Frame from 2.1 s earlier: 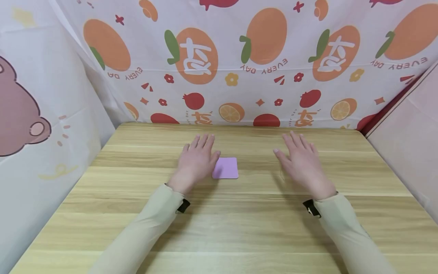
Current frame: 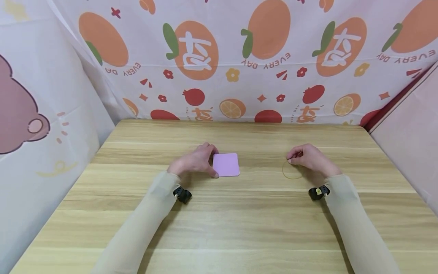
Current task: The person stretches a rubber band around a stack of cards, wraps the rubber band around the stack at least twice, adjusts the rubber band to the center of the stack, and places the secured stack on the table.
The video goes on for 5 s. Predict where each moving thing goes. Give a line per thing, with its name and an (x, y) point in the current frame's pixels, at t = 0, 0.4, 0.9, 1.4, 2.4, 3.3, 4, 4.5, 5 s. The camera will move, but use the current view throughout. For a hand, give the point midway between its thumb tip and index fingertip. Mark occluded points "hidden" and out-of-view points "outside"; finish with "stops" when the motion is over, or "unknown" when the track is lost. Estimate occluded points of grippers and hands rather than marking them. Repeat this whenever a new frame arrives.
stack of purple cards: (226, 164) (226, 165) (227, 163) (228, 163) (234, 159) (242, 163) (246, 160) (246, 158) (241, 151)
tan rubber band: (292, 169) (292, 169) (291, 169) (289, 169) (274, 161) (251, 155) (254, 154) (254, 153) (250, 149)
left hand: (206, 165) (209, 163) (211, 163) (212, 158) (218, 153) (226, 156) (227, 156) (230, 159) (226, 151)
right hand: (277, 161) (278, 161) (278, 159) (277, 155) (260, 151) (239, 153) (240, 153) (241, 152) (238, 156)

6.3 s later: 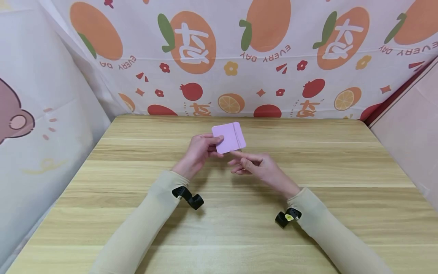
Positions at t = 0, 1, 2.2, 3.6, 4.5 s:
stack of purple cards: (229, 138) (229, 139) (238, 150) (240, 156) (239, 156)
tan rubber band: (236, 137) (241, 139) (253, 152) (251, 160) (248, 157)
left hand: (212, 137) (214, 138) (219, 153) (224, 156) (221, 156)
right hand: (224, 158) (235, 146) (238, 147) (235, 153) (235, 154)

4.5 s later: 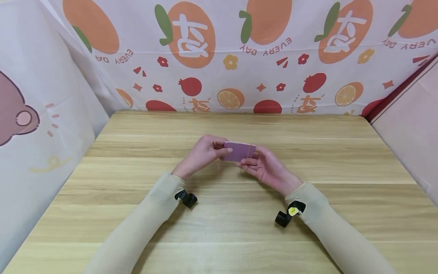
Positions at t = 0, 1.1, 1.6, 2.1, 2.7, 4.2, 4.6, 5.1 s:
stack of purple cards: (239, 152) (229, 142) (226, 142) (228, 145) (230, 147) (240, 156) stops
tan rubber band: (248, 153) (237, 141) (235, 142) (237, 144) (238, 147) (247, 156) (249, 159) (249, 160)
left hand: (220, 152) (212, 139) (210, 140) (210, 142) (213, 146) (223, 154) (225, 156) (225, 157)
right hand: (235, 150) (230, 153) (227, 156) (230, 153) (237, 148) stops

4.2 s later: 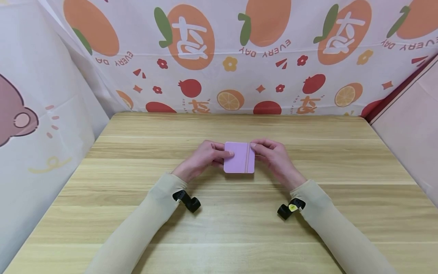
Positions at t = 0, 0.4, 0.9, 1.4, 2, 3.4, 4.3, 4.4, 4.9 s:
stack of purple cards: (240, 158) (241, 160) (241, 160) (241, 157) (232, 146) (234, 146) (240, 156) (242, 158) (243, 160)
tan rubber band: (247, 158) (249, 160) (249, 161) (248, 157) (239, 145) (240, 145) (245, 157) (246, 159) (248, 161)
left hand: (223, 155) (225, 157) (225, 158) (225, 154) (216, 143) (217, 143) (224, 154) (225, 155) (227, 157)
right hand: (240, 144) (239, 146) (238, 146) (238, 144) (231, 156) (231, 157) (239, 143) stops

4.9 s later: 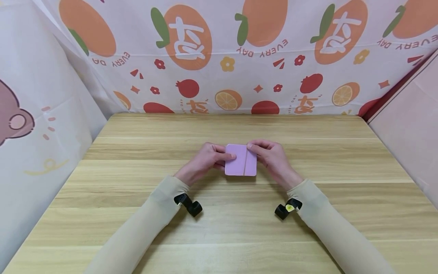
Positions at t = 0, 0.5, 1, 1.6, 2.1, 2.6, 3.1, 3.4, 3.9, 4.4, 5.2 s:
stack of purple cards: (241, 160) (245, 163) (242, 159) (232, 145) (233, 147) (233, 147) (233, 147) (233, 149) (234, 150) (237, 149) (239, 148)
tan rubber band: (246, 161) (247, 164) (244, 159) (234, 145) (235, 146) (234, 146) (234, 147) (234, 149) (234, 150) (237, 149) (239, 148)
left hand: (225, 157) (228, 162) (225, 157) (215, 144) (216, 145) (217, 146) stops
right hand: (237, 144) (232, 147) (235, 145) (227, 158) (226, 159) (226, 162) (225, 164) (227, 157) (235, 145) (238, 144) (236, 149)

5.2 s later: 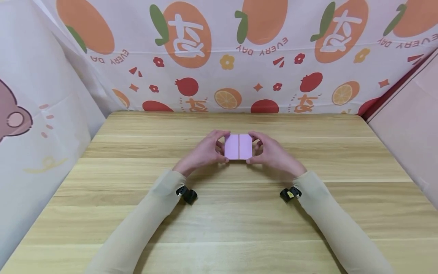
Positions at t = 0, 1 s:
left hand: (218, 147) (216, 158)

